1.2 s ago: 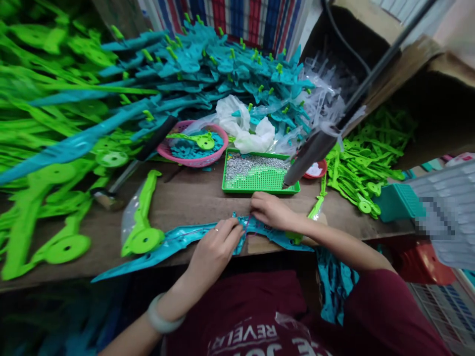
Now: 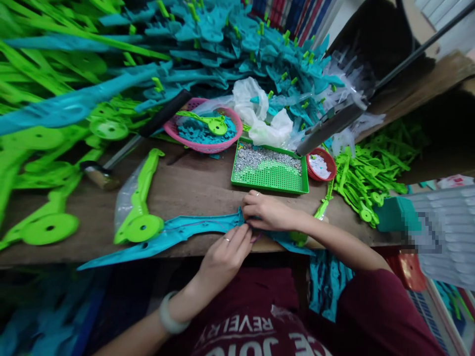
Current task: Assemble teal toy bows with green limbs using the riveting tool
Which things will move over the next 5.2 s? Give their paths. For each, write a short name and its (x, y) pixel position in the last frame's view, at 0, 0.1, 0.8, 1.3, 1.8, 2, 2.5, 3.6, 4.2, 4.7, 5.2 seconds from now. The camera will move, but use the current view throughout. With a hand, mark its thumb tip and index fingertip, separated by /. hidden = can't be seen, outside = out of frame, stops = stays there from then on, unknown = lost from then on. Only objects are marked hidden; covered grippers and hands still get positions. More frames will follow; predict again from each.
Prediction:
teal bow half with exposed wiring: (237, 226) (238, 226) (245, 223) (245, 222) (245, 221) (248, 220) (247, 221) (245, 222) (244, 221) (260, 227) (251, 239)
left hand: (249, 240)/(252, 233) (249, 240)/(250, 232) (245, 232)/(254, 226) (254, 241)/(260, 231) (264, 231)/(260, 230) (269, 227)/(259, 229) (264, 227)/(265, 229) (264, 230)/(263, 234) (265, 228)/(264, 233) (259, 234)/(260, 237) (216, 243)/(217, 240)
right hand: (245, 222)/(248, 223) (247, 225)/(252, 226) (264, 241)/(259, 233) (278, 232)/(272, 228) (284, 236)/(279, 237) (285, 235)/(281, 238) (289, 236)/(284, 238) (285, 231)/(286, 233) (288, 231)/(284, 236) (295, 229)/(288, 236) (279, 260)/(273, 256)

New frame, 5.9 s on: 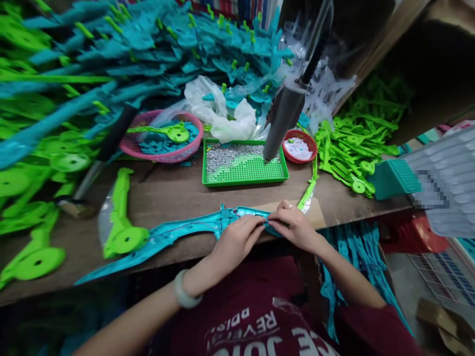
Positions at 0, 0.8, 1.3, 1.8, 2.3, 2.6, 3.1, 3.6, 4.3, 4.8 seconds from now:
left hand: (261, 227)/(267, 222) (244, 224)/(249, 225) (241, 219)/(244, 222) (237, 222)/(243, 225) (245, 223)/(247, 224) (263, 234)/(263, 227) (258, 230)/(263, 229) (261, 229)/(266, 230) (263, 228)/(265, 230) (240, 229)/(248, 217)
right hand: (268, 222)/(264, 223) (271, 224)/(268, 228) (269, 224)/(270, 231) (271, 225)/(271, 228) (266, 217)/(267, 222) (265, 217)/(267, 223) (261, 214)/(266, 220) (270, 216)/(270, 219) (284, 229)/(278, 220) (277, 233)/(277, 220)

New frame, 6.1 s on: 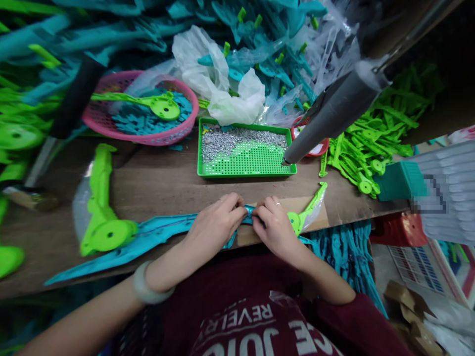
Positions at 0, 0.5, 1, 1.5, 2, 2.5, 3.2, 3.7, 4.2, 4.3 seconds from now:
left hand: (245, 212)/(244, 214) (244, 211)/(245, 214) (246, 214)/(245, 216) (246, 212)/(244, 216) (243, 208)/(244, 217) (246, 210)/(243, 217) (246, 213)/(244, 217) (246, 214)/(244, 216) (247, 215)/(246, 214) (239, 221)/(242, 217)
right hand: (255, 215)/(251, 222) (256, 214)/(250, 219) (255, 218)/(251, 223) (256, 216)/(251, 220) (258, 216)/(251, 221) (256, 215)/(251, 223) (254, 217)/(251, 225) (255, 215)/(250, 222) (254, 217)/(250, 221) (269, 216)/(261, 215)

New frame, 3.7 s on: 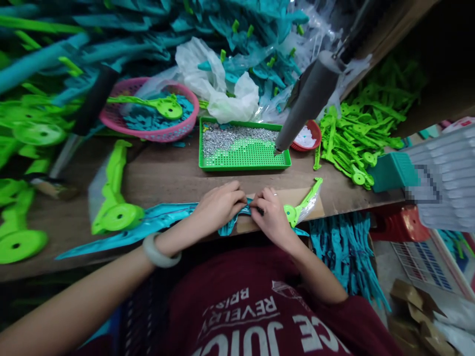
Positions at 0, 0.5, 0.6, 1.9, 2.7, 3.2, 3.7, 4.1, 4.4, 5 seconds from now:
left hand: (243, 203)/(241, 206) (244, 203)/(243, 202) (236, 207)/(239, 204) (260, 227)/(263, 218) (258, 223)/(266, 222) (260, 224)/(268, 220) (261, 223)/(269, 218) stops
right hand: (252, 204)/(247, 210) (251, 205)/(247, 209) (264, 203)/(257, 201) (274, 216)/(271, 216) (274, 209)/(267, 213) (268, 211)/(270, 216) (268, 211)/(271, 215) (266, 209)/(269, 211) (265, 208)/(263, 206) (274, 213)/(271, 215)

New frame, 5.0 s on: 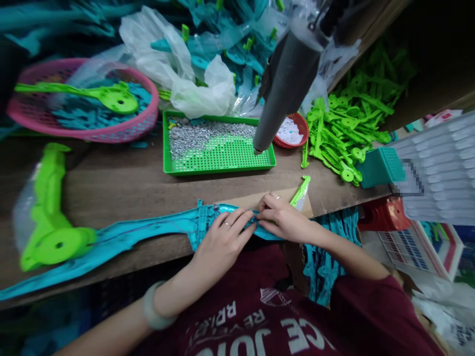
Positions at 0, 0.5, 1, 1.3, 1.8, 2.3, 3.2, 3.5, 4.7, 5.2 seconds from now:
left hand: (245, 231)/(256, 225) (242, 231)/(256, 225) (245, 228)/(252, 228) (246, 229)/(252, 227) (245, 228)/(252, 227) (249, 228)/(252, 227) (213, 246)/(216, 231) (213, 238)/(220, 220) outside unknown
right hand: (258, 221)/(256, 223) (259, 214)/(255, 217) (260, 222)/(253, 221) (260, 227)/(257, 225) (261, 221)/(257, 218) (263, 230)/(256, 225) (169, 156)/(187, 165) (86, 70)/(128, 100) unknown

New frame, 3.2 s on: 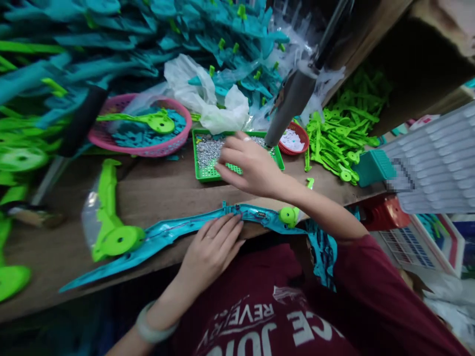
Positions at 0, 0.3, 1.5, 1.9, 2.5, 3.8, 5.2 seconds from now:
teal bow cover half: hidden hidden hidden hidden (138, 197) (278, 182) (268, 173)
left hand: (240, 238)/(243, 224) (239, 232)/(243, 217) (99, 275)/(51, 251) unknown
right hand: (215, 162)/(224, 169) (167, 108)/(185, 125) unknown

